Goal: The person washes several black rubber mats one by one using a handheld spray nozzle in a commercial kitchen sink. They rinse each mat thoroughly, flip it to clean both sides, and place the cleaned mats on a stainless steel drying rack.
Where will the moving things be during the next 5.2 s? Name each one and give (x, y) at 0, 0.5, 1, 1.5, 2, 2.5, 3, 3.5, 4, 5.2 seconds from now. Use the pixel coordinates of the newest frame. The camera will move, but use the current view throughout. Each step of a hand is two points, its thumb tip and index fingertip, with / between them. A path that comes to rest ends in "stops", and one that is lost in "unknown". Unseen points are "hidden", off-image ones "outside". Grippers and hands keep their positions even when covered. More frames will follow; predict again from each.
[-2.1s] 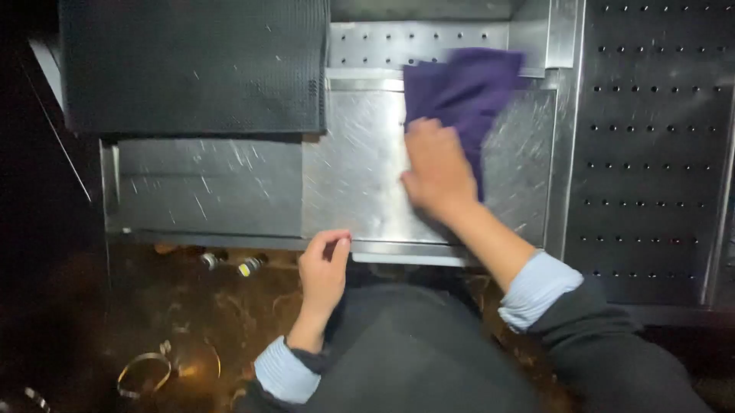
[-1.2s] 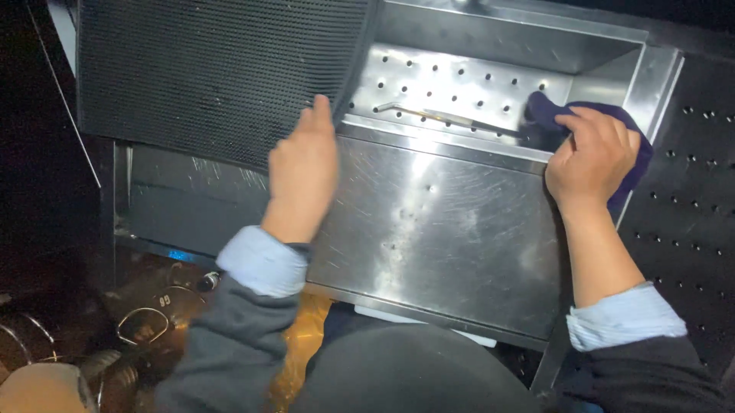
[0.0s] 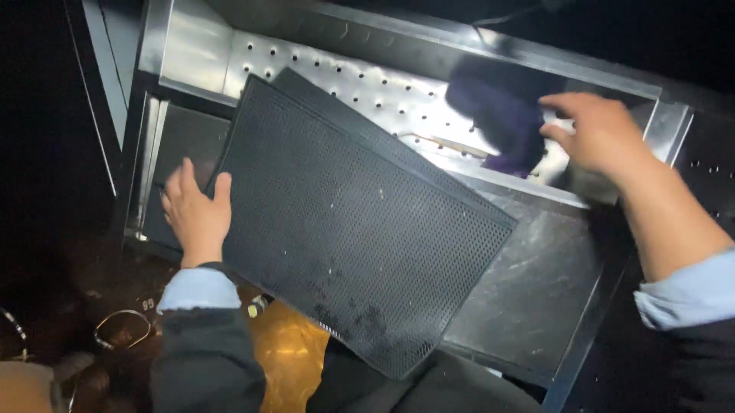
purple cloth: (505, 124) (390, 98) (269, 65) (458, 106) stops
long metal tweezers: (459, 147) hidden hidden hidden hidden (389, 89) (237, 235) (2, 198) (23, 155) (23, 232)
black rubber mat: (350, 224) (341, 236) (313, 213) (350, 228) (344, 224) (345, 217) (330, 219) (330, 219) (330, 219) (375, 282)
black rubber mat: (354, 218) (344, 229) (316, 206) (351, 220) (343, 215) (341, 214) hidden hidden hidden (387, 273)
stack of black rubber mats: (373, 201) (365, 203) (347, 180) (375, 195) (368, 188) (364, 188) (343, 201) (343, 201) (343, 201) (400, 252)
left hand: (224, 176)/(186, 160) (232, 218)/(207, 221) (239, 217)/(206, 217) (236, 215)/(207, 221) (237, 206)/(204, 212) (221, 193)/(196, 194) (277, 290)/(258, 255) (67, 235)/(37, 218) (64, 193)/(54, 181) (231, 266)/(235, 240)
right hand: (545, 130)/(542, 101) (374, 131)/(357, 89) (272, 104)/(260, 64) (432, 119)/(435, 124) (347, 121)/(349, 122) (478, 149)/(469, 150) (327, 318)/(322, 312) (262, 284)/(265, 262) (287, 256)/(291, 240) (522, 336)/(532, 328)

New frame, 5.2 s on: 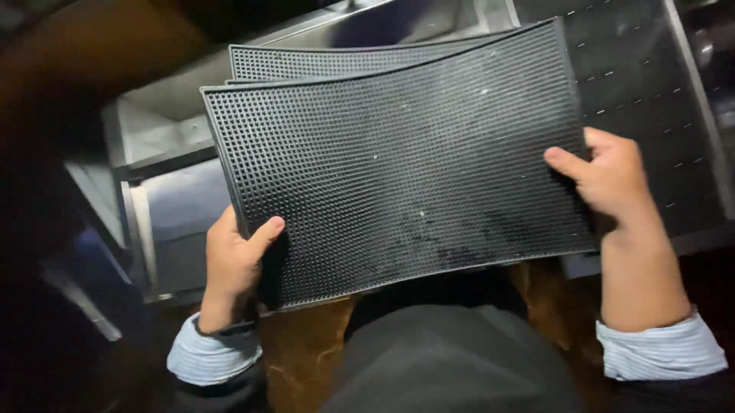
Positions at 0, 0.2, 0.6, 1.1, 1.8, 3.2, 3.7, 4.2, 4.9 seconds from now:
black rubber mat: (402, 172) (494, 137) (516, 119) (529, 111) (539, 120) (558, 111) (558, 111) (540, 117) (572, 116)
black rubber mat: (408, 161) (491, 129) (502, 118) (504, 115) (518, 124) hidden hidden hidden (510, 118)
stack of black rubber mats: (408, 138) (490, 104) (508, 100) (511, 96) (506, 103) (515, 94) stops
left hand: (277, 220)/(269, 205) (363, 186)/(350, 179) (391, 170)/(383, 155) (450, 171)/(431, 145) (589, 170)/(585, 151) unknown
right hand: (548, 153)/(552, 145) (629, 125)/(654, 133) (648, 149)/(664, 115) (689, 115)/(693, 108) (704, 112)/(703, 99) outside/(536, 403) (577, 319)/(544, 310) (644, 153)/(653, 122) (629, 147)/(646, 108)

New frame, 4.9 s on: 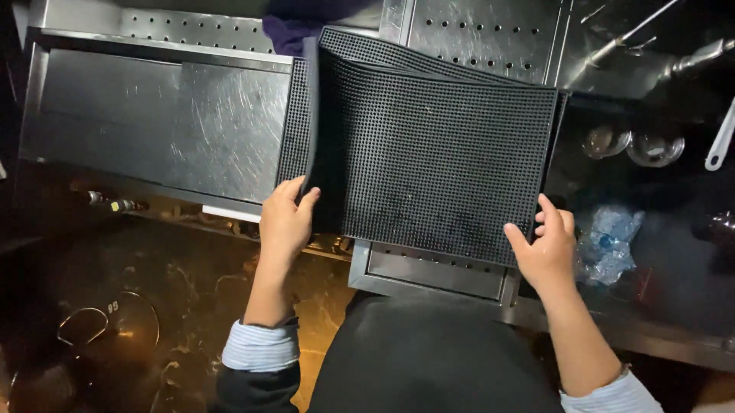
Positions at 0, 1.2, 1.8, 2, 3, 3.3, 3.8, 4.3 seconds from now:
black rubber mat: (427, 166) (457, 176) (461, 174) (477, 180) (638, 222) (651, 217) (643, 249) (608, 259)
spray nozzle with black hose: (719, 226) (719, 226) (719, 226) (719, 226) (719, 226) (719, 226) (701, 228) (622, 214)
left hand: (317, 191)/(314, 183) (342, 202)/(314, 174) (341, 196)/(337, 178) (366, 213)/(359, 190) (533, 248)/(537, 208) (552, 231)/(555, 204) (570, 223)/(572, 219) (543, 205)/(538, 187)
right hand: (511, 228)/(542, 201) (566, 250)/(578, 230) (570, 240)/(573, 227) (550, 219)/(557, 212) (716, 164)/(729, 134) outside (690, 247)/(689, 209) (600, 223)/(613, 194)

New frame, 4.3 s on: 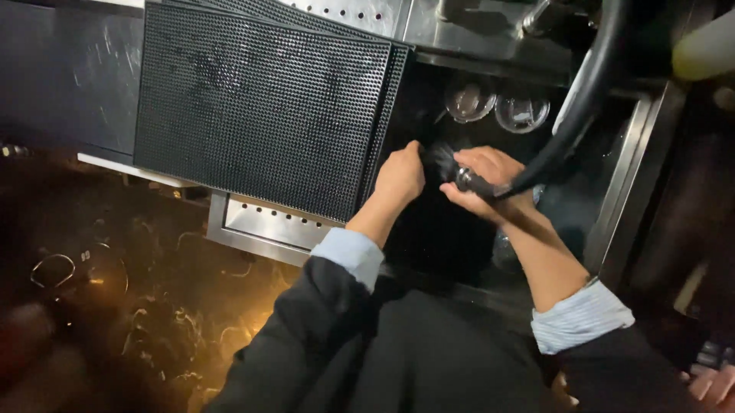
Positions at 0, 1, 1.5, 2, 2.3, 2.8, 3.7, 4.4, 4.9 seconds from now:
black rubber mat: (448, 224) (441, 227) (439, 199) (448, 213) (444, 193) (429, 176) (420, 188) (434, 204) (422, 217)
spray nozzle with black hose: (462, 178) (455, 172) (423, 217) (443, 153) (470, 213) (455, 201) (527, 200) (434, 198) (422, 172)
left hand: (415, 168)/(415, 150) (414, 171)/(422, 145) (408, 159)/(421, 140) (409, 171)/(420, 151) (418, 161)/(434, 138) (405, 128)/(413, 121) (381, 136)/(401, 119) (410, 158)/(425, 123) (418, 181)/(423, 151)
right hand: (449, 187)/(459, 157) (452, 185)/(453, 171) (421, 214)/(427, 213) (434, 165)/(440, 163) (464, 221)/(463, 215) (446, 209)/(448, 206) (522, 218)/(522, 217) (426, 209)/(430, 209) (415, 184)/(421, 184)

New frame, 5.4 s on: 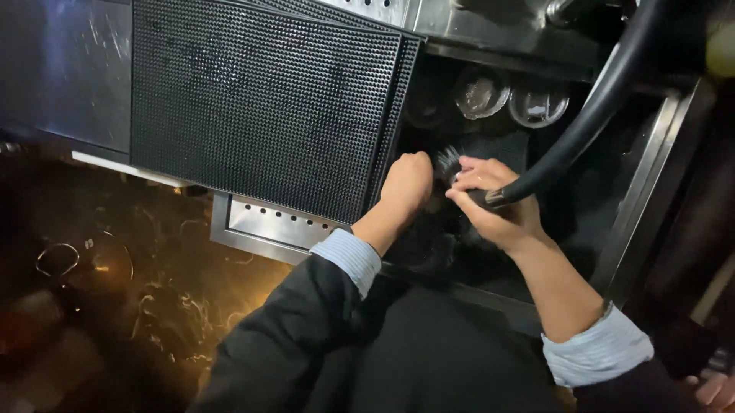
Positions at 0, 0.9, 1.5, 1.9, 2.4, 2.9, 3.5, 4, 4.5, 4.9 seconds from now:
black rubber mat: (465, 201) (466, 190) (465, 202) (464, 208) (472, 185) (469, 179) (219, 204) (93, 102) (59, 75) (87, 76)
spray nozzle with black hose: (462, 181) (518, 204) (552, 206) (499, 199) (540, 201) (526, 210) (460, 180) (446, 169) (444, 174) (451, 179)
left hand: (419, 172)/(422, 174) (436, 204)/(426, 193) (447, 193)/(430, 188) (422, 162)/(428, 154) (393, 120)/(420, 109) (375, 135)/(407, 137) (148, 90)/(188, 103) unknown
right hand: (450, 195)/(452, 192) (517, 220)/(520, 225) (544, 223)/(544, 220) (489, 215)/(495, 216) (526, 209)/(535, 216) (524, 220)/(527, 223) (459, 186)/(461, 187) (436, 175)/(445, 178) (438, 175)/(443, 179) (448, 182)/(475, 165)

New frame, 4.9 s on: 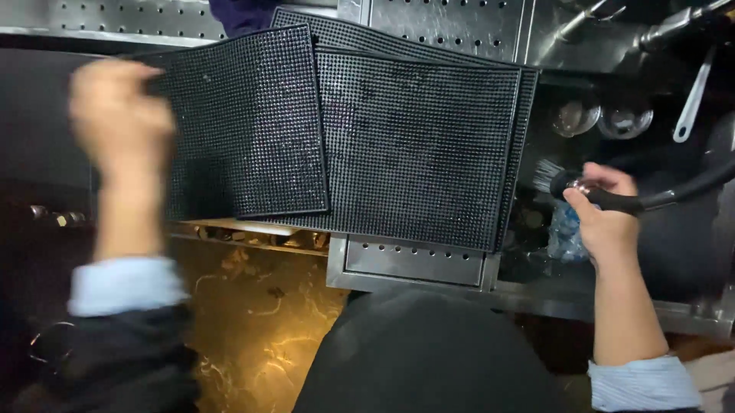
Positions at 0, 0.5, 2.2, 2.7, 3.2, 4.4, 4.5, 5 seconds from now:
black rubber mat: (212, 128) (225, 136) (225, 136) (229, 141) (216, 149) (459, 181) (439, 176) (464, 180)
black rubber mat: (385, 147) (382, 144) (434, 177) (434, 177) (434, 177) (434, 177) (434, 177) hidden
spray nozzle with black hose: (572, 188) (579, 186) (597, 194) (607, 194) stops
left hand: (152, 117)/(161, 82) (404, 208)/(407, 190) (354, 236)/(330, 221) (294, 224)/(272, 222) (278, 208)/(271, 224) (320, 196)/(307, 199) (328, 184)/(312, 182) (350, 187)/(341, 181)
right hand: (571, 192)/(601, 172) (470, 223)/(493, 215) (602, 222)/(626, 178) (697, 44)/(708, 24) unknown

